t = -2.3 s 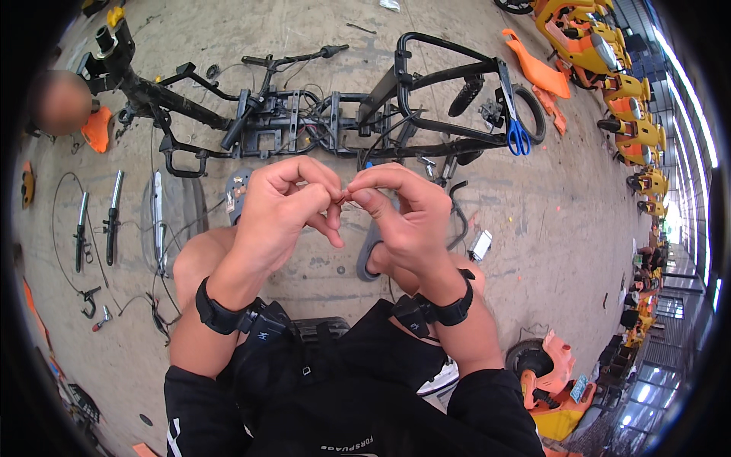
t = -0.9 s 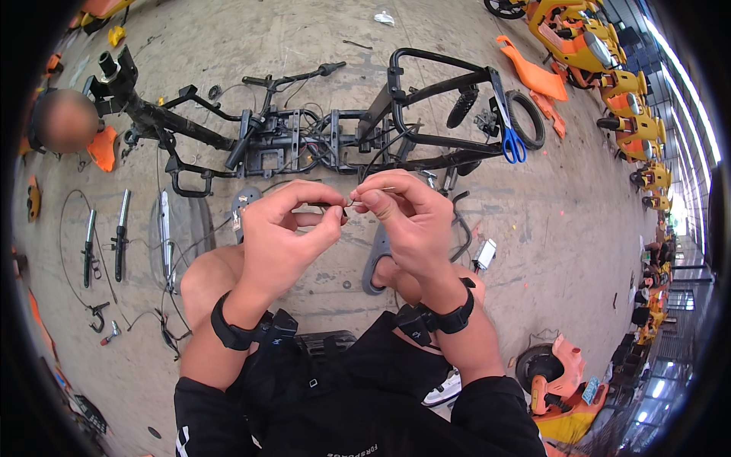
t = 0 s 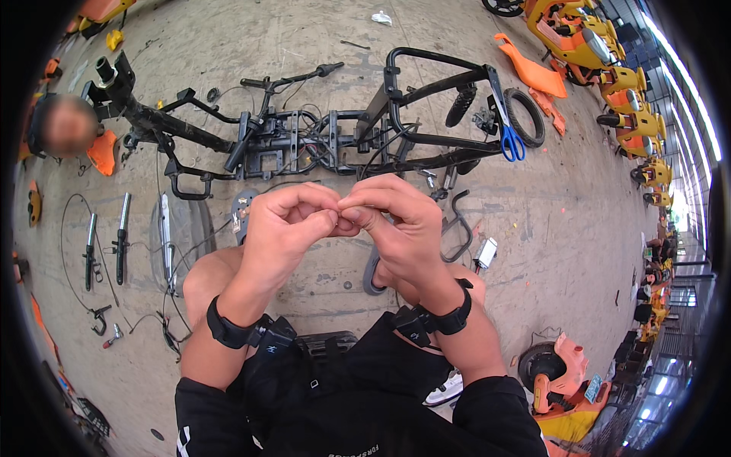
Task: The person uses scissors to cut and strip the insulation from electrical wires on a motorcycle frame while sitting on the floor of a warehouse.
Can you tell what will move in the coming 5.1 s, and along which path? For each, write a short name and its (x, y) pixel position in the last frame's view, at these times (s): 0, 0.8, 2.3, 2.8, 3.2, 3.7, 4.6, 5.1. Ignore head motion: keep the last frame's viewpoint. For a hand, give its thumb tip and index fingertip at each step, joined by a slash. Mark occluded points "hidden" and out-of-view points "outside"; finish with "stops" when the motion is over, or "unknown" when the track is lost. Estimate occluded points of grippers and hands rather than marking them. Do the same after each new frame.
left hand: (332, 213)/(340, 209) (328, 213)/(336, 199) (331, 221)/(336, 202) (330, 217)/(334, 206) (323, 211)/(330, 205) (318, 205)/(327, 210) (325, 213)/(331, 207) (320, 213)/(325, 208)
right hand: (351, 210)/(345, 203) (346, 210)/(345, 201) (350, 209)/(348, 203) (343, 210)/(337, 195) (343, 199)/(329, 191) (343, 195)/(328, 189) (344, 199)/(330, 188) (343, 201)/(331, 193)

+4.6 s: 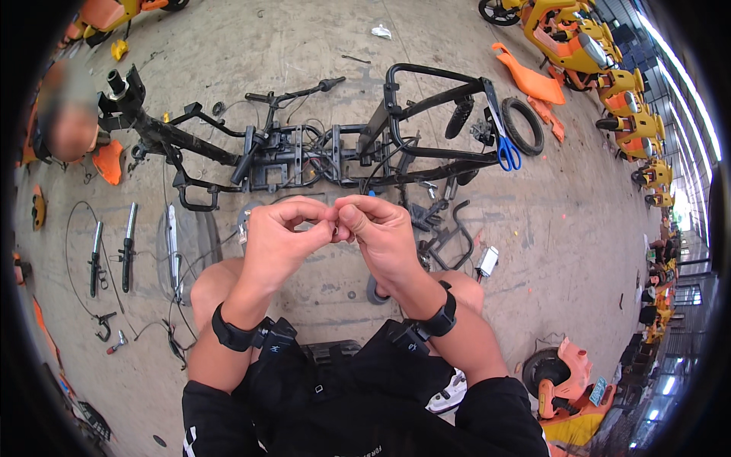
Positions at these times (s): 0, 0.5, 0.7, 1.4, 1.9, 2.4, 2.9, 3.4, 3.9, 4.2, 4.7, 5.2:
left hand: (330, 224)/(335, 218) (326, 224)/(330, 219) (327, 223)/(333, 219) (343, 226)/(351, 210) (335, 222)/(340, 215) (329, 215)/(331, 214) (325, 212)/(329, 210) (324, 220)/(328, 210) (325, 220)/(327, 212) (321, 221)/(324, 215) (323, 224)/(323, 214) (326, 229)/(327, 218)
right hand: (348, 210)/(334, 201) (347, 213)/(335, 205) (351, 210)/(340, 202) (370, 202)/(355, 191) (356, 209)/(341, 200) (353, 207)/(342, 200) (359, 203)/(348, 194) (346, 225)/(346, 210) (340, 226)/(343, 217) (339, 227)/(343, 218) (344, 229)/(345, 213) (343, 225)/(347, 221)

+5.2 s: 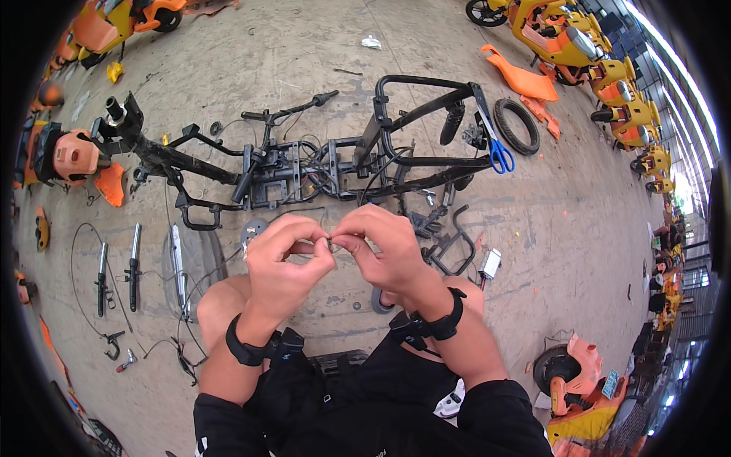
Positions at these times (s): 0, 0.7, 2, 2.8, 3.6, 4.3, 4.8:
short black wire with stripped copper strands: (330, 242) (335, 239) (345, 228) (352, 234) (339, 256) (345, 245) (344, 246)
left hand: (323, 243)/(323, 233) (320, 234)/(325, 230) (304, 221)/(303, 228) (347, 241)/(347, 232) (333, 245)/(334, 243) (337, 249)/(337, 236) (339, 252)/(336, 240)
right hand: (339, 239)/(342, 234) (347, 228)/(347, 228) (394, 199)/(383, 200) (356, 225)/(353, 222) (341, 239)/(344, 235) (348, 234)/(352, 228) (348, 237)/(351, 232)

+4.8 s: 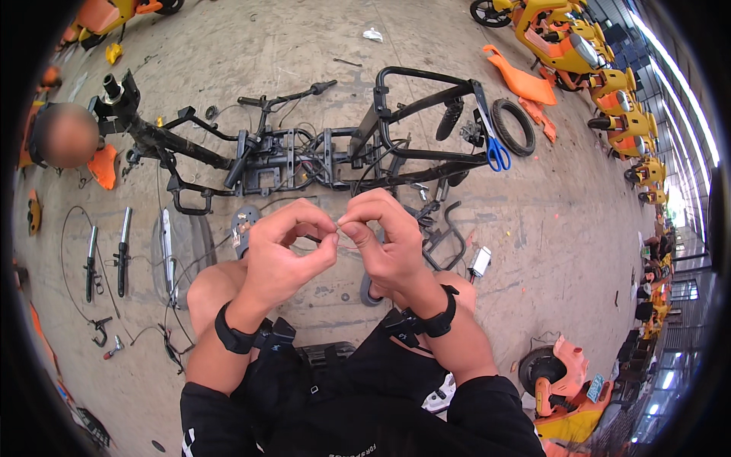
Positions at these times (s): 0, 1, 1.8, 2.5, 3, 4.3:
left hand: (334, 240)/(331, 227) (336, 240)/(331, 227) (329, 240)/(327, 232) (334, 238)/(335, 228) (325, 227)/(326, 220) (324, 222)/(328, 227)

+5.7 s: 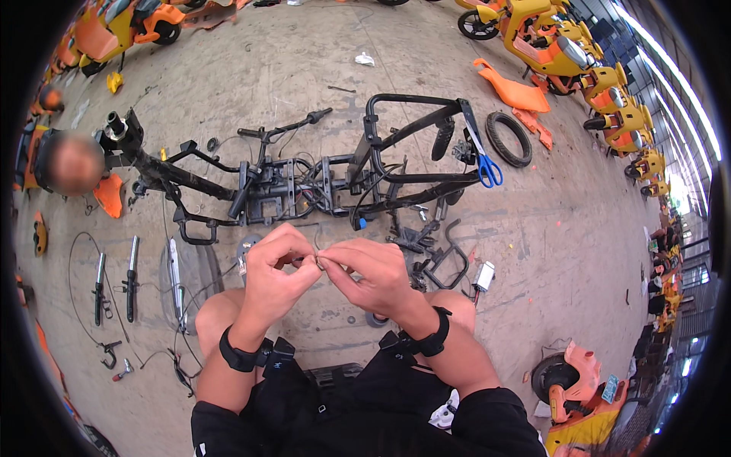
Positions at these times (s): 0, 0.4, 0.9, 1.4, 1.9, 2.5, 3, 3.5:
left hand: (313, 259)/(313, 257) (315, 257)/(317, 254) (317, 247)/(319, 248) (312, 250)/(312, 254) (319, 250)/(317, 243) (320, 249)/(326, 247) (319, 257)/(324, 254) (319, 259)/(330, 255)

